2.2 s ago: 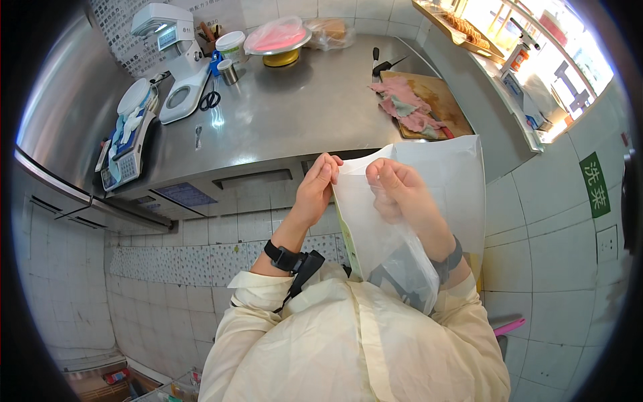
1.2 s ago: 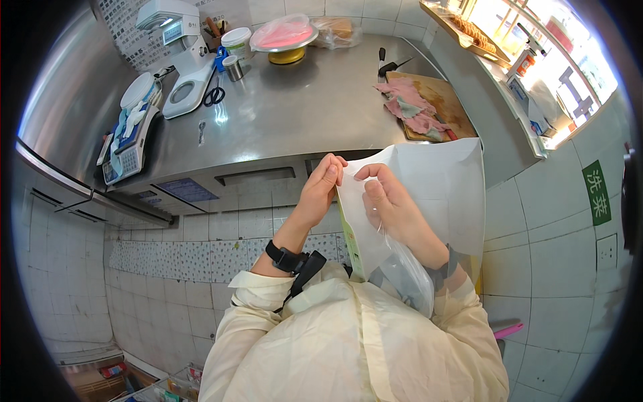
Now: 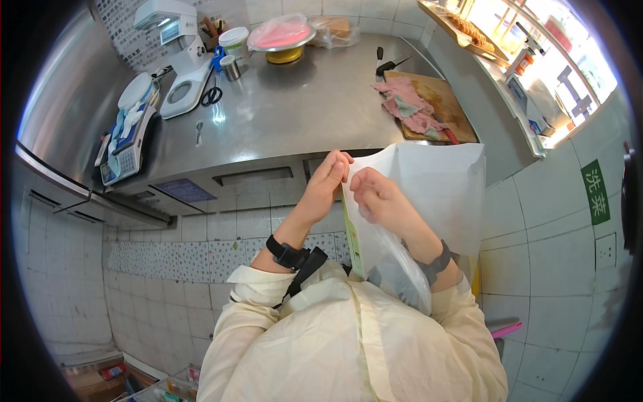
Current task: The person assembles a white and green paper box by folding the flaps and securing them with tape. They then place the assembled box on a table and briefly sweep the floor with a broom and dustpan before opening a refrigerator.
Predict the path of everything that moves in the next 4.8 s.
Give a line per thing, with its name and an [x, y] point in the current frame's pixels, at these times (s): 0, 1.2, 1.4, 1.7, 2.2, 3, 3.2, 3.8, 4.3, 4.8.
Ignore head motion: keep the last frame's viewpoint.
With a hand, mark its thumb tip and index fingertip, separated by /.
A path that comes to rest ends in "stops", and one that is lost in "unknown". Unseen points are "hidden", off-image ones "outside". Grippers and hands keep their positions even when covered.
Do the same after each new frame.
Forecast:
white and green cake box with clear panels: [422, 206] [294, 212] [287, 222] [290, 229] [280, 219] [248, 160] [248, 119] [250, 65] [243, 52] [248, 53]
clear plastic film: [397, 261] [424, 245] [426, 244] [426, 286] hidden hidden hidden hidden hidden hidden
left hand: [339, 158]/[345, 173] [224, 179]/[224, 190] [222, 186]/[221, 197] [232, 193]/[230, 201] [214, 215]/[218, 223] [218, 163]/[213, 157] [240, 152]/[230, 121] [229, 105]/[225, 93] [228, 79]/[226, 70] [235, 73]/[235, 67]
right hand: [365, 193]/[355, 190] [422, 258]/[423, 254] [425, 260]/[429, 253] [414, 292]/[411, 294] [437, 249]/[437, 243] [264, 181]/[261, 149] [270, 143]/[271, 119] [265, 83]/[259, 62] [260, 74]/[260, 69] [275, 73]/[278, 66]

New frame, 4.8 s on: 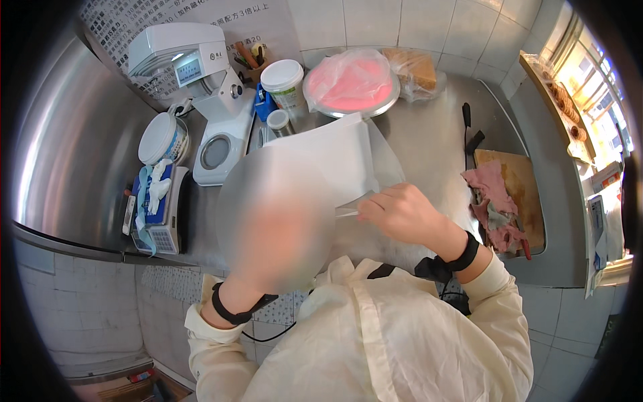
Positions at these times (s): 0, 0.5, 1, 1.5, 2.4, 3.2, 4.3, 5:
white and green cake box with clear panels: [327, 176] [328, 169] [331, 166] [357, 171] [361, 172] [359, 184] [358, 199] [351, 187]
left hand: [311, 226]/[311, 215] [283, 217]/[298, 209] [329, 233]/[329, 203] [340, 242]/[336, 210] [331, 228]/[340, 215] [368, 238]/[376, 219] [354, 228]/[357, 205] [358, 239]/[363, 226]
right hand: [370, 217]/[375, 209] [378, 248]/[361, 242] [388, 169]/[384, 162] [356, 228]/[364, 198] [370, 224]/[369, 212] [371, 238]/[383, 238] [387, 229]/[397, 207] [387, 234]/[381, 220]

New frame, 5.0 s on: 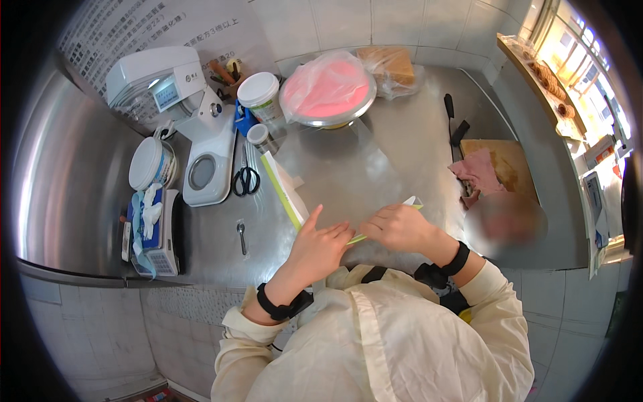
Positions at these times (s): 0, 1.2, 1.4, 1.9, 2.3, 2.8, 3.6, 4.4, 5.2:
white and green cake box with clear panels: [332, 196] [328, 176] [327, 182] [320, 178] [319, 182] [322, 196] [327, 200] [325, 198] [313, 203]
left hand: [345, 246]/[349, 233] [328, 246]/[325, 223] [342, 238]/[333, 216] [337, 235]/[330, 218] [340, 238]/[334, 222] [354, 251]/[353, 246] [363, 246]/[366, 245] [358, 248]/[357, 250] [363, 158]/[373, 163]
right hand: [372, 239]/[365, 226] [355, 235]/[363, 207] [356, 238]/[358, 216] [378, 201]/[362, 186] [383, 197]/[363, 191] [375, 240]/[371, 225] [377, 247]/[379, 242] [371, 239]/[372, 198] [374, 177]/[379, 160]

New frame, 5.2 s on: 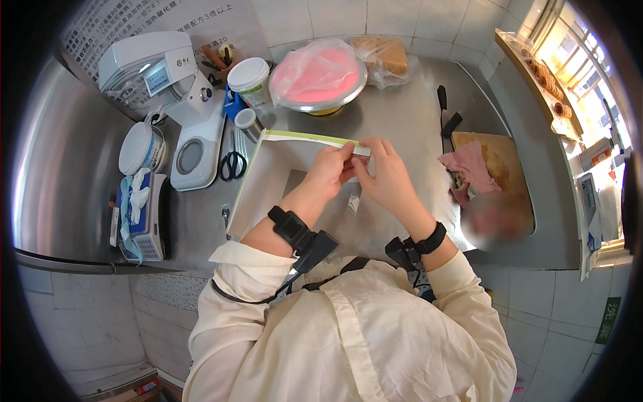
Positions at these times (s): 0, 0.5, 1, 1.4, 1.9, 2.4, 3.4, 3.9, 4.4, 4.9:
white and green cake box with clear panels: [296, 186] [294, 187] [293, 184] [291, 184] [291, 181] [304, 185] [293, 182] [301, 195] [307, 206] [307, 211]
left hand: [350, 142]/[360, 148] [352, 144]/[359, 151] [350, 143]/[357, 150] [349, 145]/[355, 149] [352, 137]/[357, 141] [301, 250]/[298, 236] [303, 235]/[308, 217] [311, 131]/[318, 129] [313, 140]/[321, 136] [323, 145]/[327, 142]
right hand: [360, 161]/[366, 144] [356, 166]/[366, 152] [358, 160]/[362, 150] [355, 162]/[360, 154] [352, 153]/[360, 141] [362, 220]/[354, 214] [321, 149]/[320, 114] [319, 143]/[319, 129] [320, 150]/[320, 143] [328, 150]/[331, 149]

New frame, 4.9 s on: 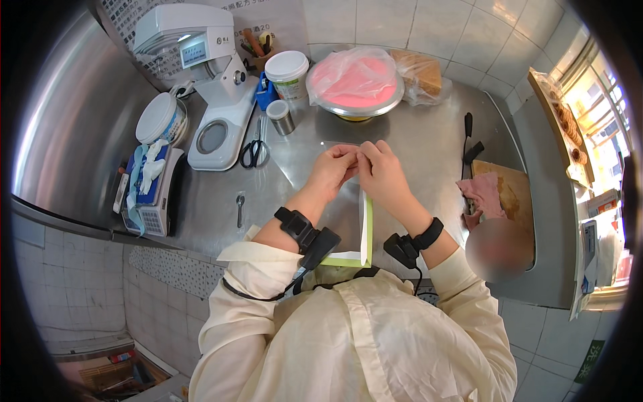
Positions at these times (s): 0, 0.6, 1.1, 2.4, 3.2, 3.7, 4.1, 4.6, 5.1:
white and green cake box with clear panels: [330, 213] [330, 213] [331, 212] [333, 217] [335, 221] [333, 221] [332, 221] [326, 213] [315, 212]
left hand: [355, 151]/[359, 149] [358, 153]/[361, 152] [357, 154]/[362, 151] [362, 161]/[367, 159] [362, 164]/[370, 167] [360, 162]/[369, 164] [357, 165]/[366, 172] [353, 184]/[359, 188] [344, 260]/[346, 255]
right hand: [361, 157]/[364, 157] [363, 154]/[369, 155] [362, 155]/[369, 151] [369, 163]/[362, 152] [372, 164]/[366, 154] [370, 160]/[363, 155] [368, 161]/[363, 158] [375, 206]/[367, 184] [364, 266]/[360, 252]

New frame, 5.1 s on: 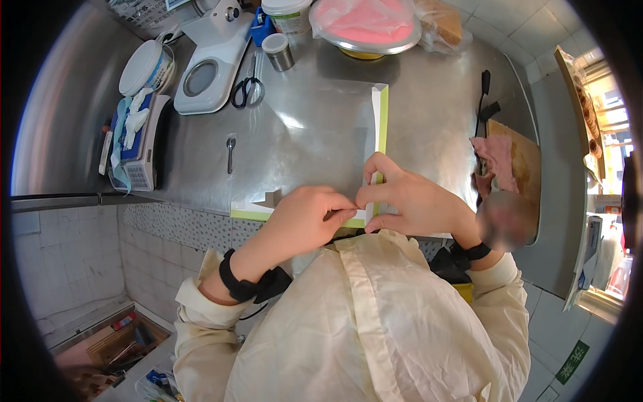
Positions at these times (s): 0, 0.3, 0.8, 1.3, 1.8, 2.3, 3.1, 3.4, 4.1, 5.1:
white and green cake box with clear panels: [316, 156] [318, 153] [320, 159] [322, 151] [310, 138] [267, 219] [156, 312] [142, 304] [122, 321] [112, 346]
left hand: [349, 215]/[351, 209] [350, 209]/[354, 205] [354, 206]/[360, 205] [358, 197]/[365, 194] [260, 226]/[267, 222] [275, 252]/[282, 248] [157, 332]/[159, 329] [159, 326]/[157, 321] [136, 322]/[135, 314] [118, 351]/[116, 347]
right hand: [373, 225]/[370, 207] [374, 216]/[370, 205] [380, 210]/[371, 202] [375, 193]/[364, 118] [394, 70]/[368, 67] [340, 225]/[330, 199] [145, 258]/[152, 264] [133, 257]/[133, 260] [106, 286]/[104, 285] [98, 331]/[98, 332]

